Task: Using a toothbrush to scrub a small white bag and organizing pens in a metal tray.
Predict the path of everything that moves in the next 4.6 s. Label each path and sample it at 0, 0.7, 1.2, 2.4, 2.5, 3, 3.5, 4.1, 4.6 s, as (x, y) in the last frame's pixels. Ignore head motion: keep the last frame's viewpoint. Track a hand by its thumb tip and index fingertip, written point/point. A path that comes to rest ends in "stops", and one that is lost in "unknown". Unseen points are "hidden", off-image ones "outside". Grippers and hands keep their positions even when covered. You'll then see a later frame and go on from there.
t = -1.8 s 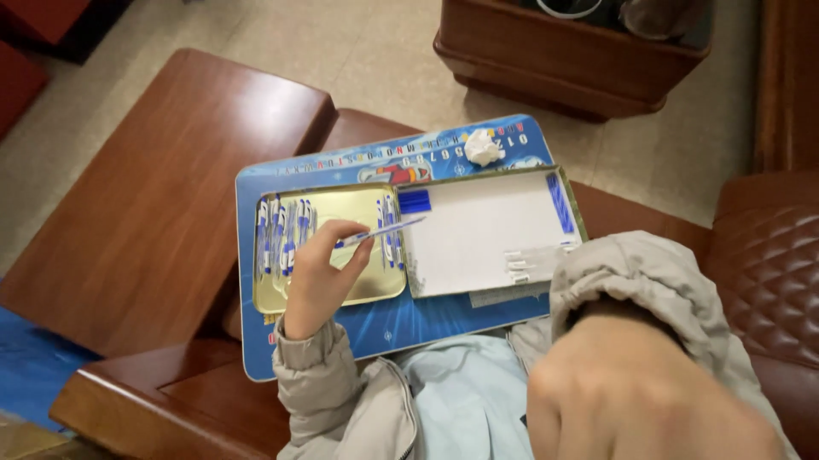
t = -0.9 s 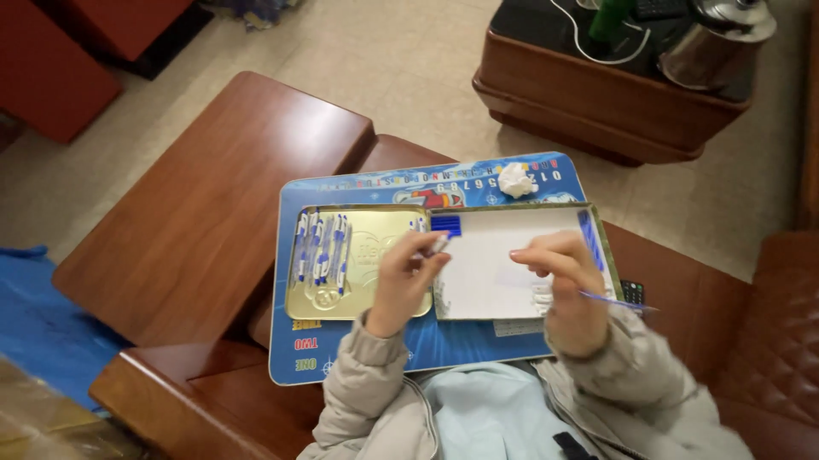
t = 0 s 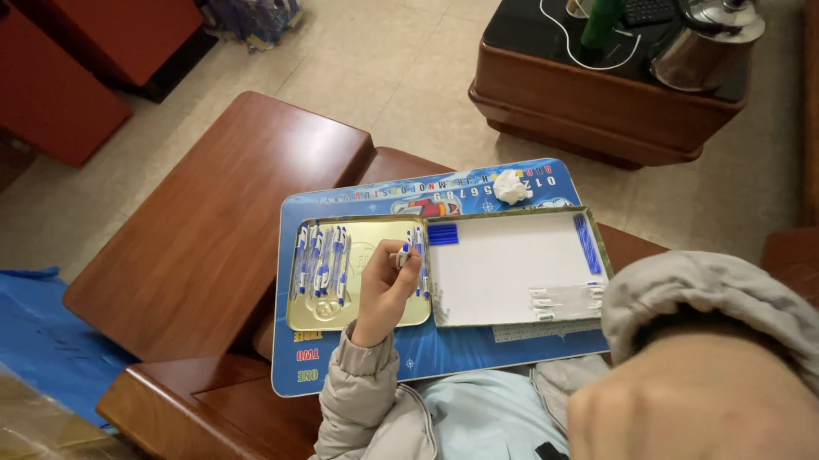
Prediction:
clear pen with white clip: (403, 256) (399, 244) (412, 247) (442, 259) (450, 264) (469, 281) (476, 279) (390, 255) (398, 253)
thin blue rod used as a pry tool: hidden hidden hidden (501, 299) (506, 286) (513, 275) (517, 276) hidden hidden
blue pen plunger: hidden hidden hidden hidden hidden hidden (492, 272) (475, 236) (444, 232)
left hand: (415, 259)/(417, 258) (390, 246)/(419, 246) (395, 249)/(428, 243) (448, 260)/(439, 247) (457, 268)/(451, 253) (473, 278)/(469, 267) (487, 285)/(484, 269) (382, 236)/(385, 226) (392, 236)/(394, 222)

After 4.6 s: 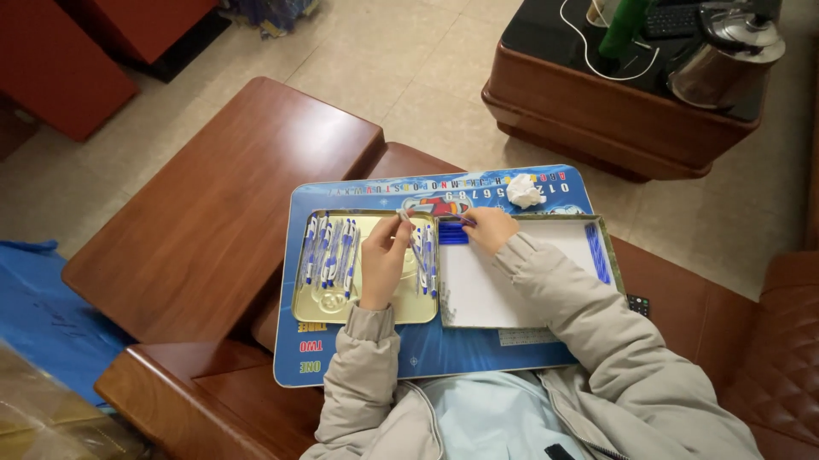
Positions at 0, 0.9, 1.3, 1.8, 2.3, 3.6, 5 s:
clear pen with white clip: (412, 240) (481, 230) (578, 153) (581, 296) (575, 303) hidden hidden
thin blue rod used as a pry tool: hidden hidden hidden (594, 279) (592, 295) (450, 297) hidden
blue ink refill: hidden hidden (495, 245) (486, 240) (488, 234) (435, 207) (495, 246)
left hand: (408, 222)/(410, 209) (473, 250)/(474, 246) (493, 270)/(496, 263) (485, 263)/(491, 255) (487, 264)/(491, 255) (438, 232)/(443, 227) (483, 267)/(486, 265)
right hand: (465, 228)/(463, 222) (492, 217)/(491, 202) (551, 175)/(551, 167) (588, 303)/(588, 295) (591, 325)/(591, 315) (448, 317)/(452, 311) (495, 237)/(485, 228)

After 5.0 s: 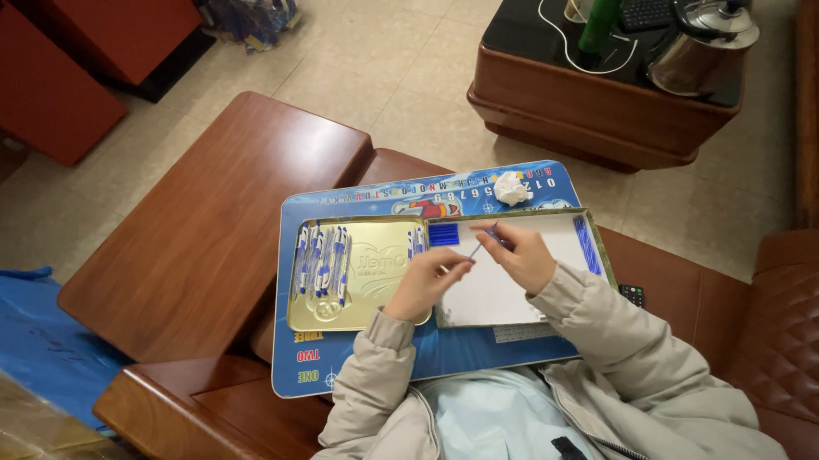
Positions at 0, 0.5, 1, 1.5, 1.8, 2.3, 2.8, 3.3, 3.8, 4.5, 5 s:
clear pen with white clip: (344, 266) (344, 266) (344, 266) (344, 266) (345, 240) (354, 251) (441, 239) (510, 256) (486, 243) (483, 240) (493, 256)
thin blue rod used as a pry tool: hidden (569, 220) (563, 232) (566, 232) (561, 234) (552, 236) (539, 238) (538, 235) (512, 278) (513, 276) (524, 257)
blue ink refill: (481, 244) (567, 249) (568, 240) hidden hidden hidden hidden hidden hidden hidden hidden
left hand: (470, 265)/(473, 263) (400, 243)/(403, 235) (388, 244)/(387, 239) (360, 257)/(342, 248) (348, 258)/(332, 255) (354, 264)/(343, 264) (432, 244)/(434, 234) (480, 272)/(483, 250) (473, 250)/(472, 235) (469, 248)/(466, 232) (489, 269)/(486, 254)
right hand: (481, 235)/(472, 227) (559, 229)/(573, 230) (561, 241)/(564, 237) (564, 237)/(572, 236) (558, 238)/(563, 237) (550, 240)/(554, 239) (524, 243)/(517, 236) (531, 235)/(519, 237) (496, 268)/(484, 257) (496, 267)/(485, 259) (505, 257)/(494, 259)

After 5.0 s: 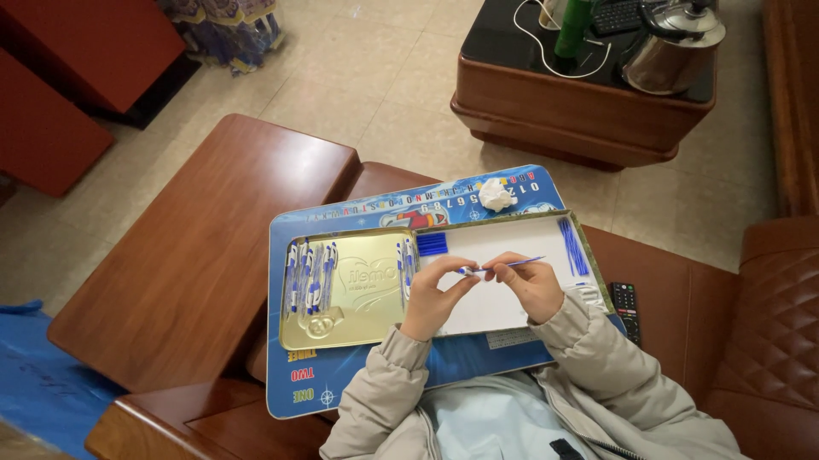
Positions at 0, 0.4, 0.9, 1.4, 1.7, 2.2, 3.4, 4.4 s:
clear pen with white clip: (468, 272) (477, 285) (487, 326) (490, 363) (484, 364) (485, 360) (471, 246) (560, 270)
thin blue rod used as a pry tool: (513, 263) (535, 247) (536, 260) (470, 227) (432, 228) (430, 229) hidden hidden
blue pen plunger: hidden hidden (511, 287) (445, 235) (429, 236) stops
left hand: (479, 278)/(475, 263) (486, 285)/(480, 269) (503, 319)/(509, 313) (501, 366)/(513, 360) (501, 365)/(512, 360) (501, 358)/(513, 358) (476, 276)/(481, 269) (474, 278)/(479, 271)
right hand: (494, 264)/(484, 267) (522, 245)/(501, 249) (519, 270)/(512, 275) (460, 234)/(460, 229) (435, 235)/(437, 232) (437, 239)/(435, 232) (471, 248)/(471, 236) (570, 287)/(568, 278)

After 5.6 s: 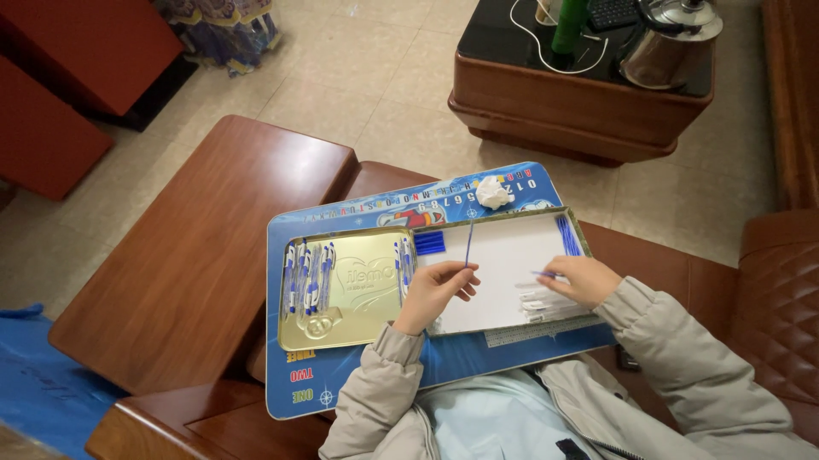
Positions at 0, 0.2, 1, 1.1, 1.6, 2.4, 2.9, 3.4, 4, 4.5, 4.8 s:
thin blue rod used as a pry tool: (548, 273) hidden hidden hidden (438, 309) (437, 303) hidden hidden hidden hidden hidden
blue ink refill: (468, 245) (490, 259) (397, 219) (395, 217) (394, 216) (395, 217) (477, 250) (567, 248) hidden hidden hidden
left hand: (469, 273)/(476, 266) (480, 285)/(485, 279) (407, 245)/(416, 237) (406, 244)/(415, 237) (406, 242)/(414, 236) (407, 243)/(415, 235) (464, 280)/(467, 276) (453, 272)/(456, 269) (388, 259)/(388, 256) (392, 273)/(392, 271) (396, 277)/(398, 271)
right hand: (540, 280)/(545, 280) (529, 251)/(515, 229) (537, 221)/(529, 210) (503, 264)/(492, 249) (432, 333)/(431, 326) (437, 324)/(431, 316) (475, 247)/(471, 245) (555, 239)/(568, 242) (565, 244)/(584, 206) stops

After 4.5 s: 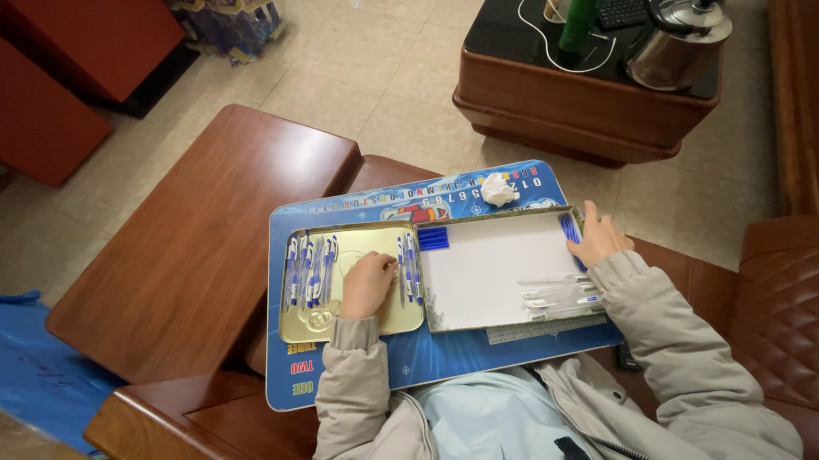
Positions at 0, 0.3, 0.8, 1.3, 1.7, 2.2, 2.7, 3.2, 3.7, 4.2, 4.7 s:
clear pen with white clip: (402, 267) (402, 267) (402, 267) (395, 262) (424, 244) (475, 266) (471, 253) (477, 262) (487, 275) (481, 276) (493, 292)
thin blue rod used as a pry tool: hidden hidden hidden hidden (556, 226) (519, 265) (508, 272) (506, 281) (515, 261) (539, 242) (541, 248)
left hand: (396, 267)/(395, 265) (399, 272)/(402, 266) (400, 273)/(403, 268) (387, 276)/(382, 256) (413, 258)/(416, 240) (471, 268)/(474, 257) (456, 253)/(461, 248) (462, 254)/(463, 245) (477, 274)/(473, 258) (479, 274)/(473, 257) (495, 292)/(495, 279)
right hand: (568, 240)/(588, 203) (567, 241)/(587, 205) (565, 238)/(591, 205) (566, 225)/(586, 202) (543, 221)/(542, 216) (500, 258)/(489, 254) (495, 267)/(480, 261) (487, 272)/(475, 262) (499, 259)/(491, 263) (524, 238)/(501, 238) (513, 257)/(507, 257)

